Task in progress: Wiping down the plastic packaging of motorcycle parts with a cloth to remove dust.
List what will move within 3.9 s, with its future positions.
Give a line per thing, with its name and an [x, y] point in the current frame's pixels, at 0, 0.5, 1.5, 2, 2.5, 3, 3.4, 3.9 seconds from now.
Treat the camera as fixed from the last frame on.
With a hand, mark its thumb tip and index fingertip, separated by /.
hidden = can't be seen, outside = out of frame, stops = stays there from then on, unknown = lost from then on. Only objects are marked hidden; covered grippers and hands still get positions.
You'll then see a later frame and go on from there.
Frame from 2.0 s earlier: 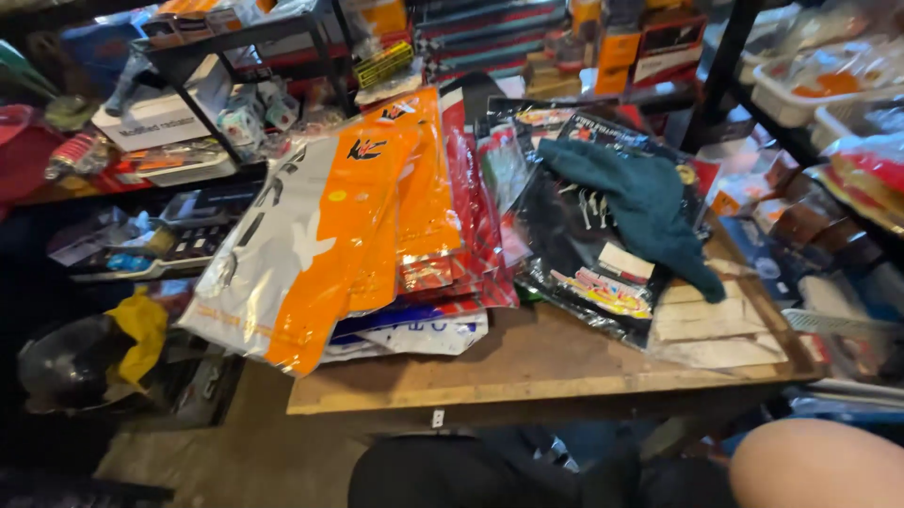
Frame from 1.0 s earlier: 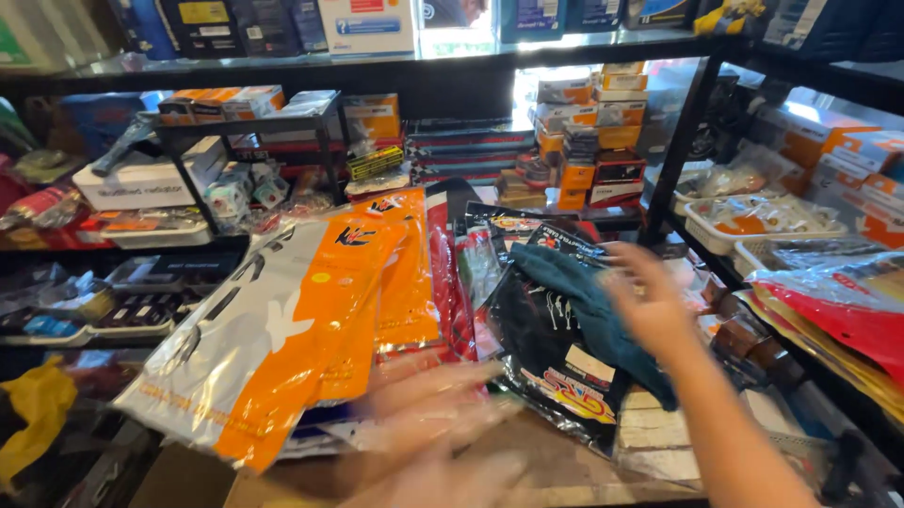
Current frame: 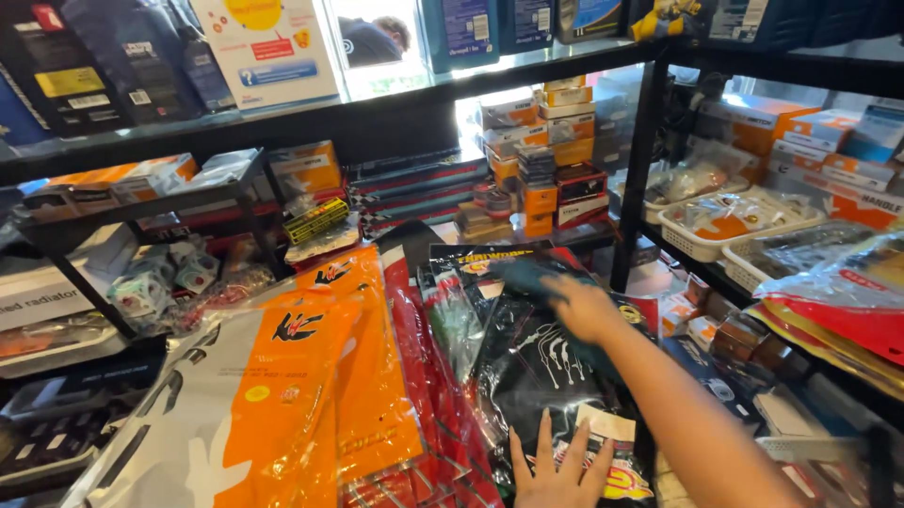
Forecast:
dark teal cloth: [540, 278] [501, 339] [536, 271] [527, 388] [609, 311] [626, 298] [569, 410] [620, 327]
black and clear motorcycle cable packet: [558, 370] [573, 361] [571, 370] [568, 355] [566, 359] [579, 340] [594, 375] [581, 380]
left hand: [607, 464]/[611, 438] outside/[605, 427] [627, 473]/[624, 440] [626, 483]/[616, 442] [611, 481]/[614, 442] outside/[625, 429] outside/[631, 473] outside/[653, 475]
right hand: [555, 302]/[544, 280] [515, 354]/[496, 334] [536, 284]/[541, 266] [506, 413]/[474, 394] [611, 325]/[597, 295] [620, 302]/[607, 280] [562, 449]/[504, 427] [616, 327]/[612, 305]

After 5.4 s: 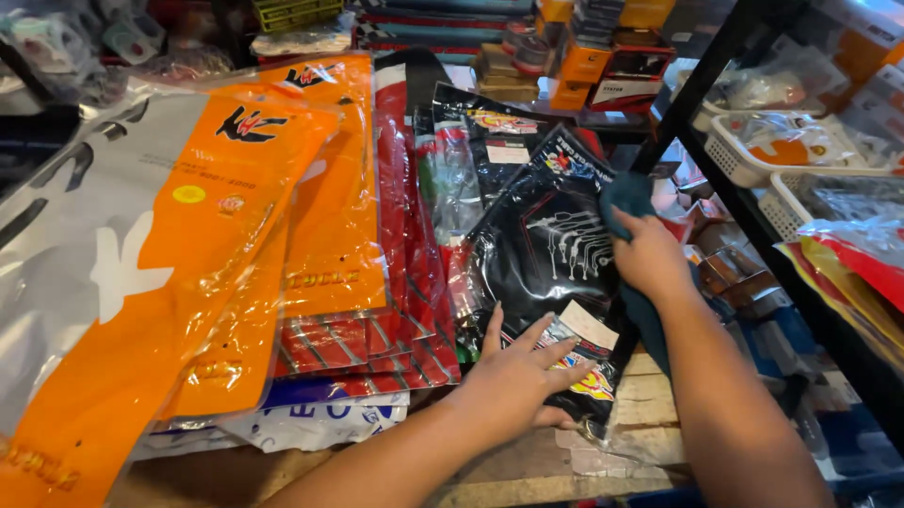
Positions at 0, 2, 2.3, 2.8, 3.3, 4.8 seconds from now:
dark teal cloth: [630, 226] [683, 170] [593, 210] [524, 250] [629, 218] [623, 191]
black and clear motorcycle cable packet: [554, 268] [609, 207] [563, 261] [571, 269] [571, 294] [584, 283]
left hand: [569, 425]/[588, 366] [508, 299]/[525, 287] [534, 310]/[536, 314] [540, 334]/[541, 332] [534, 337]/[529, 329] [593, 367]/[567, 333]
right hand: [618, 238]/[612, 208] [674, 212]/[714, 173] [569, 226]/[556, 200] [518, 287]/[494, 255] [588, 233]/[578, 209] [619, 212]/[631, 190]

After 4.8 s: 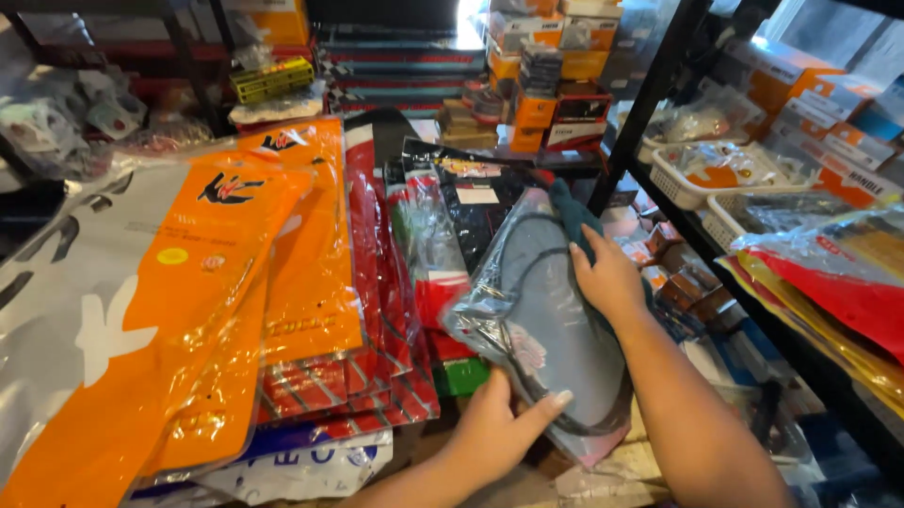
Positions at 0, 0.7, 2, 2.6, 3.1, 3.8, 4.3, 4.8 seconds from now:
dark teal cloth: [576, 229] [495, 269] [523, 238] [505, 257] [548, 242] [570, 252] stops
black and clear motorcycle cable packet: [548, 317] [539, 303] [522, 322] [524, 323] [514, 314] stops
left hand: [559, 398]/[534, 367] [498, 353]/[486, 335] [488, 359]/[480, 346] stops
right hand: [574, 248]/[584, 227] [500, 300]/[478, 277] [554, 267]/[533, 241] [509, 298]/[494, 267] [562, 265]/[560, 229] [572, 256]/[578, 230] [573, 259]/[576, 232] [570, 259]/[571, 232]

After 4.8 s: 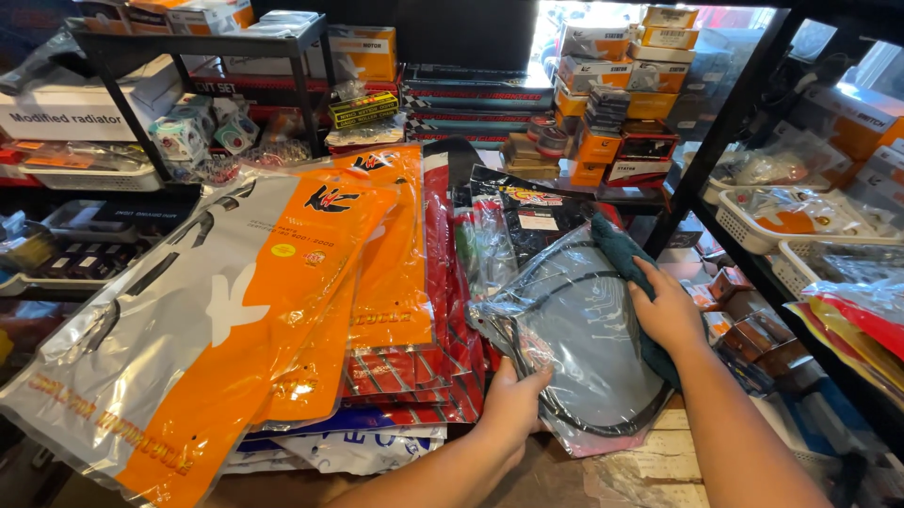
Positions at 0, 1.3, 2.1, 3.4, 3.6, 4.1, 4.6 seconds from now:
dark teal cloth: [630, 275] [551, 295] [649, 278] [658, 279] [665, 287] stops
right hand: [634, 284]/[636, 258] [543, 330]/[524, 295] [653, 273]/[656, 254] [664, 271]/[666, 256] [673, 272]/[676, 262] stops

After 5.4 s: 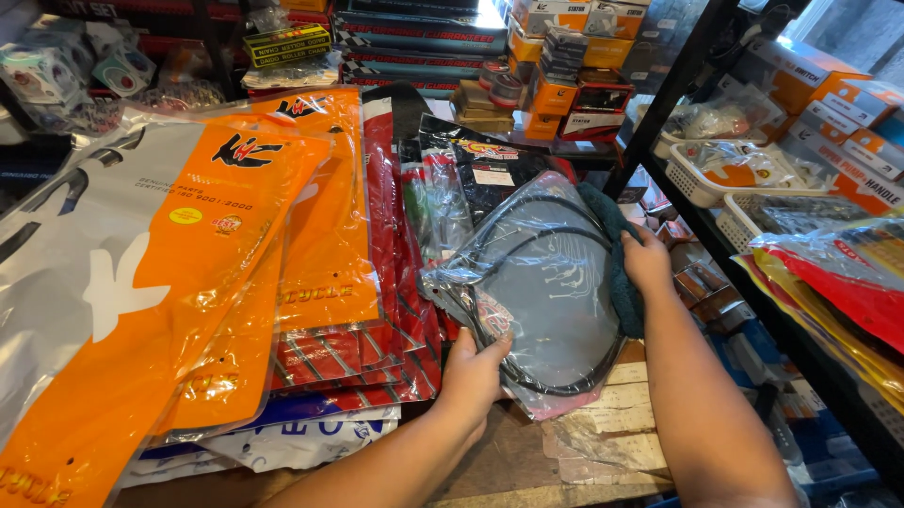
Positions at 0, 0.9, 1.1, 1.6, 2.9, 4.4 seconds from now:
dark teal cloth: [616, 250] [616, 249] [616, 249] [492, 267] [483, 275] [572, 232]
black and clear motorcycle cable packet: [538, 292] [537, 293] [537, 293] [548, 287] [555, 284] [539, 297]
right hand: [626, 232]/[626, 222] [625, 232]/[627, 223] [626, 233]/[627, 224] [490, 299]/[469, 265] [495, 305]/[474, 283] [581, 263]/[558, 235]

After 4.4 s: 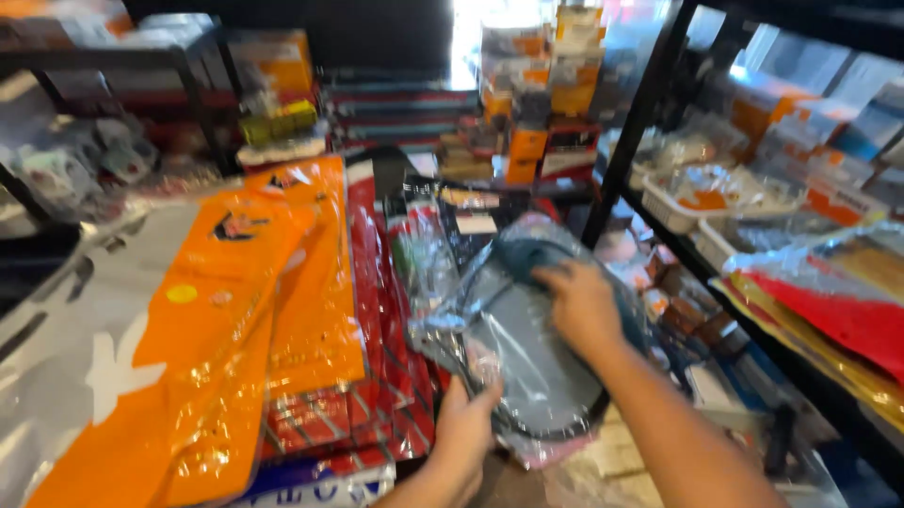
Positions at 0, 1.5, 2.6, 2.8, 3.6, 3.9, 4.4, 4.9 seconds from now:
dark teal cloth: [551, 268] [514, 302] [523, 280] [522, 281] [529, 278] stops
left hand: [499, 382]/[491, 363] [494, 372]/[488, 360] [494, 371]/[486, 364] [494, 372]/[486, 362] [515, 389]/[459, 380] [569, 453]/[562, 493] [558, 430]/[564, 440] [551, 425]/[561, 428]
right hand: [563, 298]/[538, 273] [529, 309]/[500, 315] [557, 287]/[522, 287] [556, 287]/[522, 286] [556, 288]/[523, 286] [558, 285]/[528, 277] stops

